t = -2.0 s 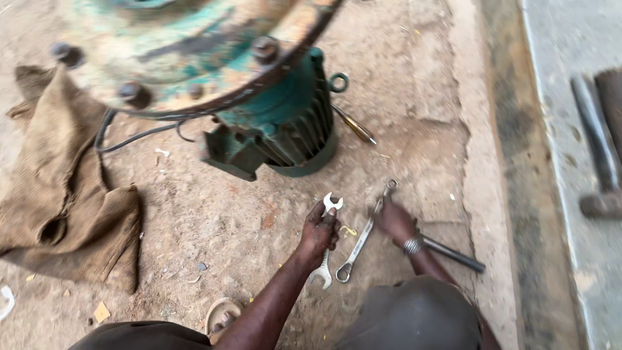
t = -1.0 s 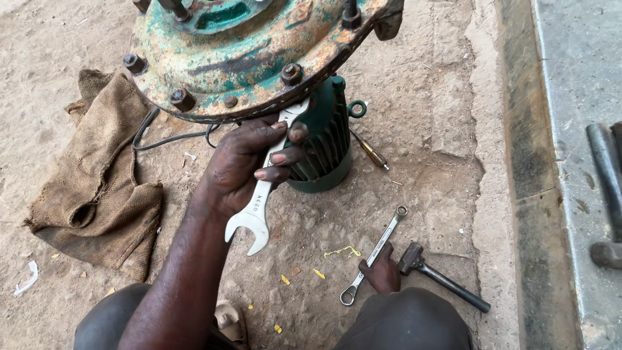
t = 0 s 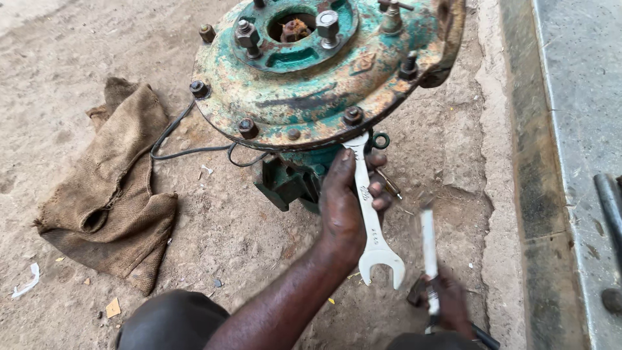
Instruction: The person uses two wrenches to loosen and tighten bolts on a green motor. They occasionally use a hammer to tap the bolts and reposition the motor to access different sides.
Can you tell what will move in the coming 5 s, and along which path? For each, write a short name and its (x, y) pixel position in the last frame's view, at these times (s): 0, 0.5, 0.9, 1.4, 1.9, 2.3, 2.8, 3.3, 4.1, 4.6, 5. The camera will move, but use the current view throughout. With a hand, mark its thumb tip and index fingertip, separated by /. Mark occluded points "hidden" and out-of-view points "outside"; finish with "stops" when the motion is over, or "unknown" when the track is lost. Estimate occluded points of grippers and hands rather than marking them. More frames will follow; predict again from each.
silver open-end wrench: (367, 204) (383, 228) (387, 234) (390, 237) (384, 241) (387, 240) (405, 263) (429, 282) (415, 273) (414, 266) (411, 269)
long silver ring wrench: (431, 272) (509, 196) (486, 206) (485, 255) (482, 201) (485, 217) (554, 305) outside outside (545, 322) (511, 326)
left hand: (344, 154)/(363, 151) (363, 192)/(390, 192) (372, 206)/(392, 201) (373, 209)/(395, 212) (371, 213)/(392, 216) (379, 234)/(395, 221) (457, 291)/(430, 296) (470, 301)/(458, 305) (461, 295)/(440, 301) (459, 290)/(434, 291) (458, 291)/(434, 295)
right hand: (426, 275)/(431, 254) (526, 215)/(554, 234) (537, 249)/(587, 268) (539, 290)/(554, 327) (516, 216)/(580, 250) (541, 239)/(596, 271) outside outside outside outside outside

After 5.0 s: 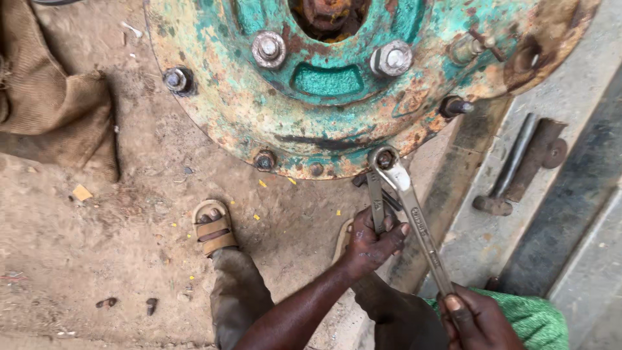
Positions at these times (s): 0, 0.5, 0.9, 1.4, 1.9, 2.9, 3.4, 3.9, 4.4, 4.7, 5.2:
silver open-end wrench: (376, 204) (370, 205) (368, 209) (371, 213) (369, 199) (362, 163) (370, 162) (383, 154) (407, 163) (407, 155) (400, 161)
long silver ring wrench: (428, 245) (411, 245) (403, 253) (399, 259) (377, 240) (349, 272) (346, 278) (425, 243) (473, 197) (499, 153) (485, 143)
left hand: (405, 227)/(389, 228) (398, 228)/(381, 227) (399, 232)/(381, 232) (400, 231)/(388, 236) (380, 212)/(379, 213) (366, 177)/(373, 170) (370, 174)/(382, 166) (387, 166)/(403, 166) (410, 161)/(424, 173) (410, 161)/(425, 172) (400, 164)/(417, 177)
right hand: (449, 298)/(452, 317) (439, 306)/(437, 317) (433, 324)/(430, 326) (404, 309)/(400, 312) (386, 310)/(374, 312) (350, 303)/(344, 313) (347, 304)/(343, 317) (419, 279)/(406, 286) (501, 246)/(488, 260) (549, 193)/(559, 217) (541, 177)/(543, 189)

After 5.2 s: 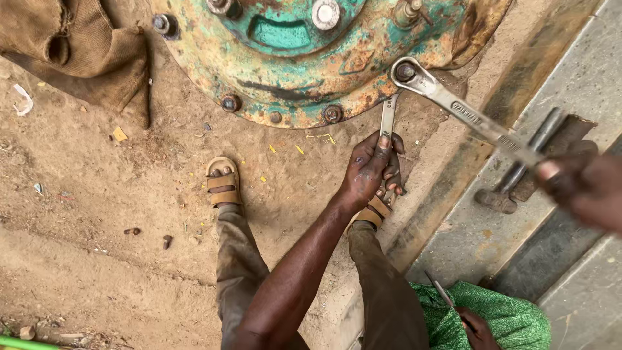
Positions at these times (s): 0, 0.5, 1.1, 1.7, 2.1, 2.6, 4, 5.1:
silver open-end wrench: (386, 134) (384, 137) (388, 137) (387, 143) (329, 165) (249, 158) (244, 154) hidden
long silver ring wrench: (491, 131) (498, 145) (440, 182) (424, 184) (447, 172) (389, 265) (312, 207) (215, 173)
left hand: (384, 136)/(401, 152) (381, 139)/(395, 159) (390, 139)/(399, 161) (390, 141)/(395, 163) (333, 165)/(339, 174) (250, 157)/(266, 145) (246, 153)/(268, 144) (240, 151)/(262, 132)
right hand: (541, 172)/(543, 185) (558, 196)/(559, 210) (476, 263)/(453, 263) (438, 263)/(424, 260) (447, 232)/(442, 242) (364, 304)/(357, 308) (307, 256)/(303, 271) (175, 216)/(167, 211)

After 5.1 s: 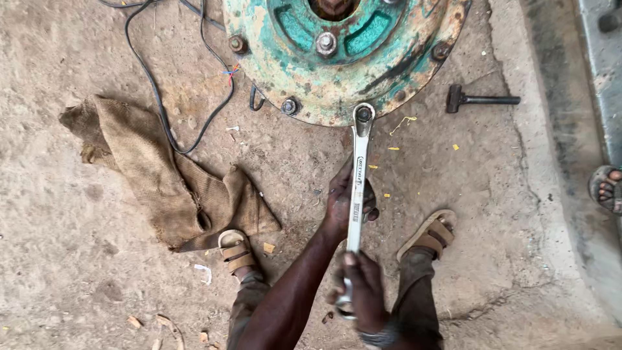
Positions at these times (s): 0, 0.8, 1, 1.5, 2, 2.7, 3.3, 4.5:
silver open-end wrench: hidden (358, 166) (360, 165) (365, 162) (367, 164) (362, 165) (358, 171) (357, 185)
long silver ring wrench: (357, 204) (389, 194) (426, 169) (421, 182) (414, 188) (404, 189) (398, 200) (321, 226)
left hand: (360, 173)/(361, 149) (360, 168)/(366, 155) (360, 168)/(364, 148) (364, 166)/(368, 145) (367, 167)/(370, 147) (360, 169)/(365, 149) (381, 189)/(368, 199) (381, 202)/(370, 204)
right hand: (359, 258)/(350, 260) (411, 249)/(403, 261) (457, 218)/(459, 238) (446, 227)/(448, 243) (431, 240)/(430, 259) (420, 242)/(421, 267) (417, 301)/(422, 293) (298, 294)/(299, 305)

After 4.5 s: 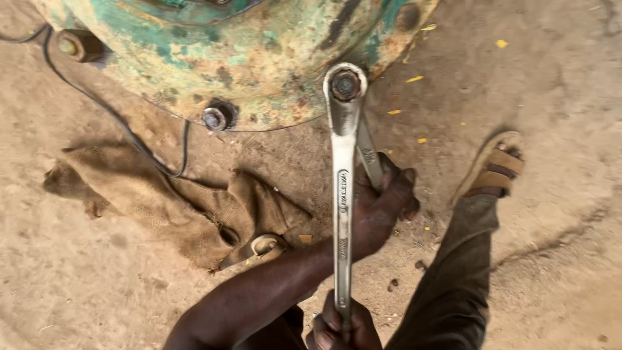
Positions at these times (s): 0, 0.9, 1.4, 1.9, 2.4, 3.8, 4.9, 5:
silver open-end wrench: (370, 160) (267, 166) (256, 181) (295, 185) (287, 183) (289, 180) (296, 184) (297, 183)
long silver ring wrench: (343, 219) (418, 189) (377, 201) (413, 209) (404, 207) (369, 222) (397, 207) (403, 208)
left hand: (411, 174)/(396, 182) (266, 183)/(277, 149) (261, 192)/(272, 163) (294, 184)/(316, 164) (281, 171)/(312, 151) (281, 170)/(313, 160) (294, 185)/(320, 189) (318, 199)/(309, 216)
right hand: (341, 314)/(347, 325) (396, 273)/(376, 287) (356, 278)/(347, 279) (377, 277)/(374, 283) (380, 276)/(371, 286) (384, 286)/(383, 296) (427, 283)/(429, 281) (438, 304)/(446, 287)

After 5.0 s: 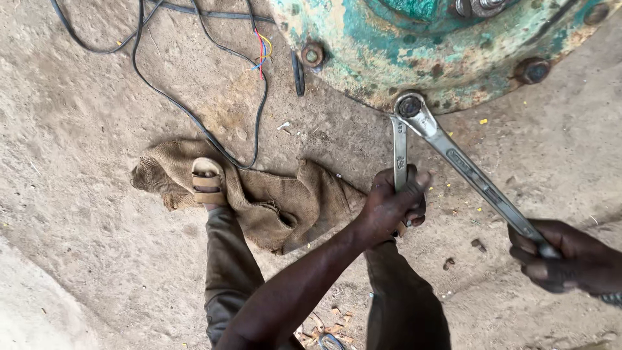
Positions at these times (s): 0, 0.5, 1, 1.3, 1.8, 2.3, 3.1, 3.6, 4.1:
silver open-end wrench: (400, 163) (396, 172) (389, 192) (394, 171) (402, 222) (309, 103) (385, 196) (238, 137) (228, 135)
long silver ring wrench: (483, 185) (455, 218) (424, 236) (443, 212) (507, 205) (563, 219) (470, 201) (430, 208) hidden
left hand: (424, 177)/(414, 192) (425, 202)/(401, 207) (421, 212)/(407, 213) (404, 178)/(406, 189) (403, 237)/(410, 230) (298, 114)/(326, 87) (360, 189)/(395, 175) (237, 147)/(250, 149) (219, 146)/(250, 124)
right hand: (529, 269)/(534, 254) (482, 284)/(493, 285) (447, 303)/(457, 297) (462, 269)/(456, 274) (505, 230)/(494, 248) (540, 242)/(526, 265) (474, 225)/(466, 252) (447, 228)/(445, 244) unknown

